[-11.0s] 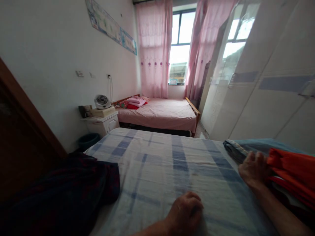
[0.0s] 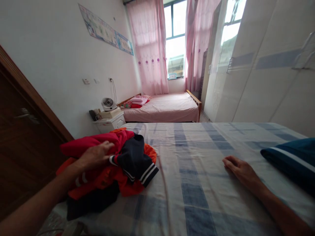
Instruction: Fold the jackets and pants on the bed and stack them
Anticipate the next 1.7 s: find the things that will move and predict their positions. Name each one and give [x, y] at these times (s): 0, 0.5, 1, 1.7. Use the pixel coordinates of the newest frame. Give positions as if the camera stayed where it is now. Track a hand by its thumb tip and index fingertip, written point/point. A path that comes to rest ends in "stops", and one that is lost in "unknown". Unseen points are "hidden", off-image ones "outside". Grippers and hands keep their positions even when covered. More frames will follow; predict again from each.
red and navy jacket with white stripes: [108, 154] [122, 146] stops
teal jacket with white stripe: [293, 161] [293, 161] outside [197, 176]
left hand: [112, 148]/[114, 142] [144, 171]/[157, 164] [147, 173]/[150, 179] [189, 156]/[186, 153]
right hand: [223, 160]/[224, 163] [246, 151]/[242, 151] outside [202, 167]/[205, 170]

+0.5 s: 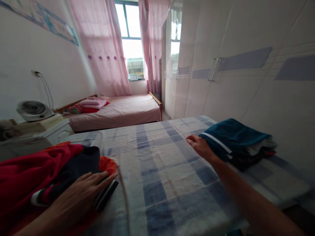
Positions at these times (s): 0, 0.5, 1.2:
teal jacket with white stripe: [235, 136] [233, 137] [148, 177]
left hand: [96, 194]/[114, 178] [98, 195]/[103, 200] [145, 158]/[144, 155]
right hand: [188, 140]/[186, 141] [227, 130]/[233, 137] [151, 168]/[155, 168]

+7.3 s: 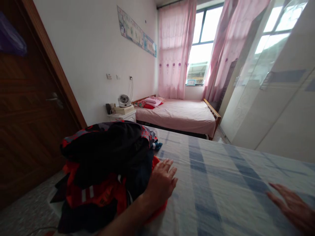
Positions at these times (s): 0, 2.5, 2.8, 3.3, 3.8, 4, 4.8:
black camouflage jacket with red numbers: [108, 146] [173, 175] [175, 186] [172, 187] [214, 213] [204, 216] [203, 180]
left hand: [174, 176]/[176, 167] [155, 145]/[153, 136] [163, 162]/[158, 147] [156, 124]/[154, 121] [142, 134]/[140, 127] [172, 160]/[172, 148] [179, 126]/[177, 118]

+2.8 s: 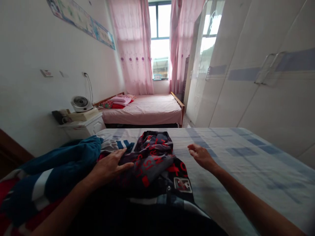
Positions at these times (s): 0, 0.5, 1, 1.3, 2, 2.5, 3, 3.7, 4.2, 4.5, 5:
black camouflage jacket with red numbers: [150, 180] [144, 184] [179, 189] [177, 194] [173, 164] [177, 172] [173, 180] [169, 179] [173, 177] [171, 178] [171, 179]
left hand: [132, 163]/[126, 149] [111, 126]/[111, 123] [101, 141]/[98, 133] [140, 158]/[139, 146] [143, 123]/[140, 115] [167, 216]/[178, 212] unknown
right hand: [187, 151]/[185, 149] [173, 149]/[169, 145] [234, 164]/[227, 163] [218, 158]/[218, 163] [199, 113]/[197, 115] [210, 169]/[209, 165] [217, 158]/[215, 160] [188, 148]/[187, 148] [222, 139]/[219, 138] [212, 142]/[210, 143] [206, 133]/[205, 131]

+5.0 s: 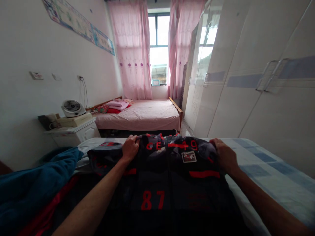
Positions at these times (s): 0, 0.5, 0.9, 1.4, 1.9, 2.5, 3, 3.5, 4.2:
black camouflage jacket with red numbers: [165, 203] [172, 200] [174, 206] [174, 206] [174, 206] [177, 212] [176, 202] [183, 203] [181, 211]
left hand: [140, 139]/[140, 139] [150, 156]/[150, 149] [134, 231]/[141, 200] outside outside outside outside outside outside
right hand: [208, 147]/[206, 144] [225, 155]/[226, 153] [244, 175]/[243, 164] outside outside outside outside outside outside

